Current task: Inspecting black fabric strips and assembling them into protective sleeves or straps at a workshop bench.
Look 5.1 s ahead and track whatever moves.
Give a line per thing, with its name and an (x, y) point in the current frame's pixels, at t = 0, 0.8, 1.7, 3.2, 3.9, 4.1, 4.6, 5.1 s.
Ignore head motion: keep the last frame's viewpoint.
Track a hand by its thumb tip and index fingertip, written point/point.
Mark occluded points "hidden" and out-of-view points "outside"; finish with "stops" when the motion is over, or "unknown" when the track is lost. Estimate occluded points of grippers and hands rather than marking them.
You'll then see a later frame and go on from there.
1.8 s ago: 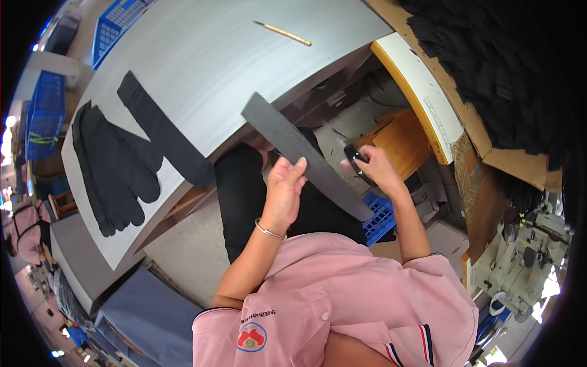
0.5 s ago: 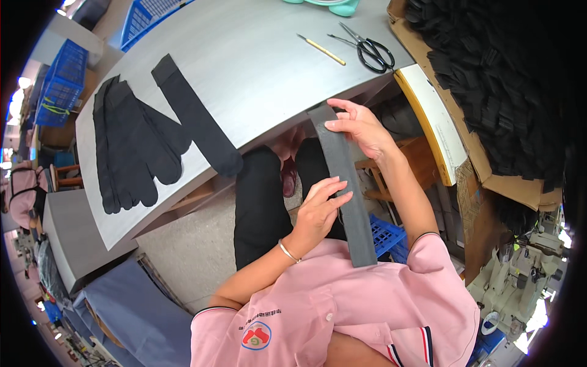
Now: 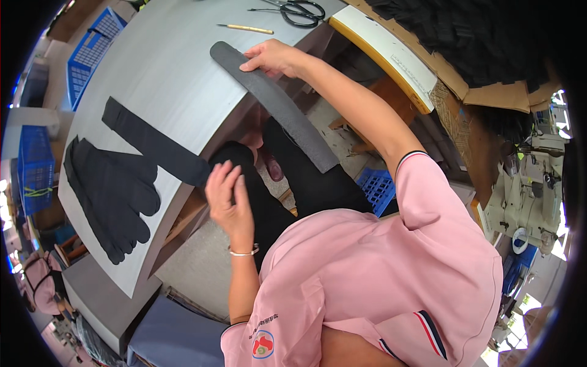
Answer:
grey foam strip: (277, 103) (281, 120) (258, 154) (306, 138) (293, 149) (293, 142) (303, 136) (312, 157)
black fabric sleeve: (156, 144) (154, 129) (165, 137) (184, 138) (184, 134) (185, 130) (185, 134) (184, 141)
left hand: (238, 179)/(237, 170) (194, 156)/(191, 149) (200, 166)/(196, 156) (222, 173)/(220, 173) (217, 164)/(219, 167) (220, 162)/(222, 164) (229, 163)/(228, 163) (232, 158)/(232, 162)
right hand: (240, 68)/(241, 55) (250, 104)/(240, 97) (205, 163)/(203, 134) (224, 179)/(234, 154) (229, 163)/(234, 154) (234, 159)/(243, 149) (241, 164)/(243, 151) (240, 152)/(238, 145)

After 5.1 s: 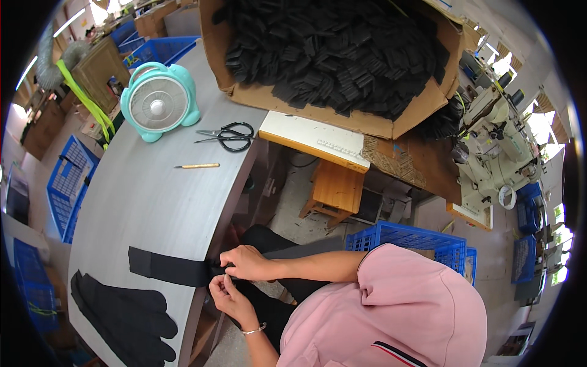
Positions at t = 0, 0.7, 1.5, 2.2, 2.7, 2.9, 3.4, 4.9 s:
grey foam strip: (289, 253) (283, 270) (275, 290) hidden hidden hidden (252, 288) (257, 287)
black fabric sleeve: (181, 271) (183, 274) (188, 275) (182, 273) (177, 256) (174, 257) (178, 268) (196, 273)
left hand: (225, 276)/(226, 279) (236, 279)/(239, 286) (237, 275)/(241, 269) (222, 272)/(232, 262) (231, 263)/(241, 259) (222, 264)/(231, 257) (217, 273)/(229, 265) (219, 277)/(229, 267)
right hand: (229, 270)/(226, 264) (234, 268)/(236, 266) (239, 274)/(237, 266) (242, 273)/(230, 254) (254, 267)/(240, 261) (257, 269)/(241, 261) (264, 283)/(241, 277) (270, 284)/(253, 280)

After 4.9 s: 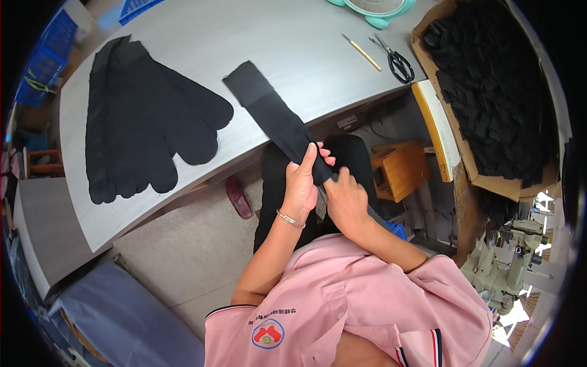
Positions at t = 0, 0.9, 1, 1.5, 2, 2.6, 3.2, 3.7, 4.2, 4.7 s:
grey foam strip: (328, 183) (334, 180) (368, 203) (366, 200) (328, 179) (325, 175) (344, 186) (359, 195) (325, 179) (317, 170)
left hand: (312, 144)/(322, 145) (307, 139)/(316, 142) (308, 140)/(317, 143) (309, 140)/(319, 145) (307, 140)/(314, 140) (304, 140)/(316, 144) (310, 139)/(316, 142) (307, 141)/(318, 143) (301, 138)/(314, 138) (298, 139)/(313, 142)
right hand: (335, 191)/(326, 175) (333, 192)/(326, 178) (327, 178)/(321, 167) (323, 176)/(312, 159) (331, 194)/(323, 168) (329, 193)/(317, 165) (317, 182)/(314, 168) (318, 175)/(314, 159) (325, 194)/(320, 168) (317, 186)/(311, 169)

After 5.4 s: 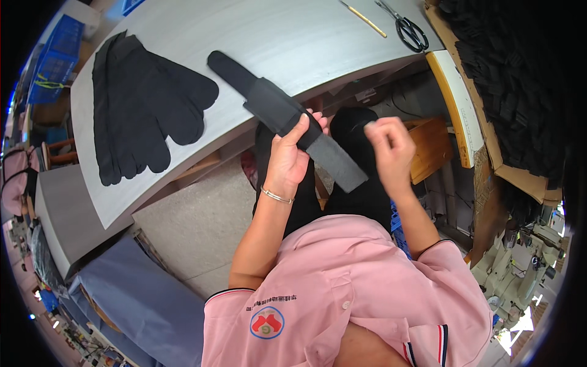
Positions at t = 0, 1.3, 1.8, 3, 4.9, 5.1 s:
grey foam strip: (330, 158) (329, 178) (328, 179) (322, 187) (329, 174) (335, 184)
black fabric sleeve: (269, 102) (303, 89) (303, 89) (299, 94) (295, 95) (299, 103)
left hand: (305, 116)/(307, 109) (277, 122)/(333, 121) (279, 117)/(334, 117) (311, 123)/(326, 130) (322, 124)/(329, 126) (331, 146)/(340, 147)
right hand: (372, 127)/(374, 134) (290, 49)/(296, 61) (289, 50)/(302, 64) (284, 46)/(301, 60) (271, 50)/(289, 60) (271, 51)/(287, 62)

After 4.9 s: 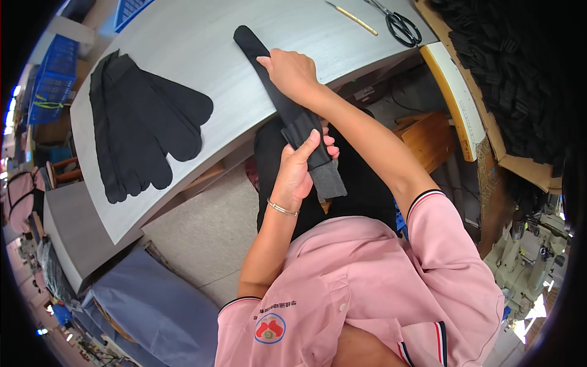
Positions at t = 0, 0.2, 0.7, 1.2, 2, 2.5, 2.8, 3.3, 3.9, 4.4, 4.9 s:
grey foam strip: (327, 180) (335, 190) (331, 189) (333, 184) hidden hidden hidden hidden hidden hidden hidden
black fabric sleeve: (288, 103) (292, 111) (289, 110) (292, 111) (284, 112) (277, 92) (291, 77) (283, 85) (282, 87) (302, 128) (301, 124)
left hand: (316, 131)/(325, 131) (327, 152)/(336, 153) (314, 137)/(327, 137) (319, 133)/(335, 131) (282, 191)/(281, 182) (292, 154)/(288, 149) (296, 150)/(285, 140) unknown
right hand: (261, 59)/(280, 67) (260, 60)/(277, 69) (257, 60)/(276, 68) (254, 53)/(272, 62) (258, 43)/(272, 54) (274, 79)/(291, 85) (307, 122)/(316, 137) (312, 121)/(326, 133) (295, 119)/(297, 133) (331, 177)/(333, 193) (332, 185)/(330, 188)

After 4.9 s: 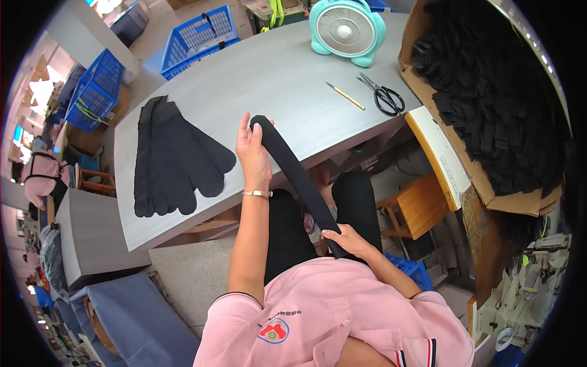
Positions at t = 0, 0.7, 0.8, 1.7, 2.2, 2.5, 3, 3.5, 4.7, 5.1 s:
black fabric sleeve: (299, 182) (307, 215) (299, 214) (289, 208) (291, 186) (291, 184) (302, 202) (304, 210) (285, 168) (289, 174)
wooden-handled awl: (347, 96) (347, 96) (347, 96) (347, 96) (344, 95) (331, 129) (343, 153) (360, 188) (315, 187) (315, 177)
left hand: (259, 124)/(254, 115) (298, 192)/(296, 182) (293, 186)/(294, 179) (287, 187)/(287, 174) (289, 174)/(292, 167) (285, 172)/(289, 165) (303, 191)/(307, 182) (311, 201)/(315, 194) (262, 96)/(266, 95) (292, 136)/(273, 117)
right hand: (324, 234)/(324, 239) (306, 180)/(306, 183) (301, 188)/(304, 188) (296, 188)/(296, 182) (343, 97)/(347, 89) (336, 129)/(333, 117) (330, 187)/(313, 178) (338, 198)/(322, 191) (297, 195)/(307, 199) (296, 185)/(302, 187)

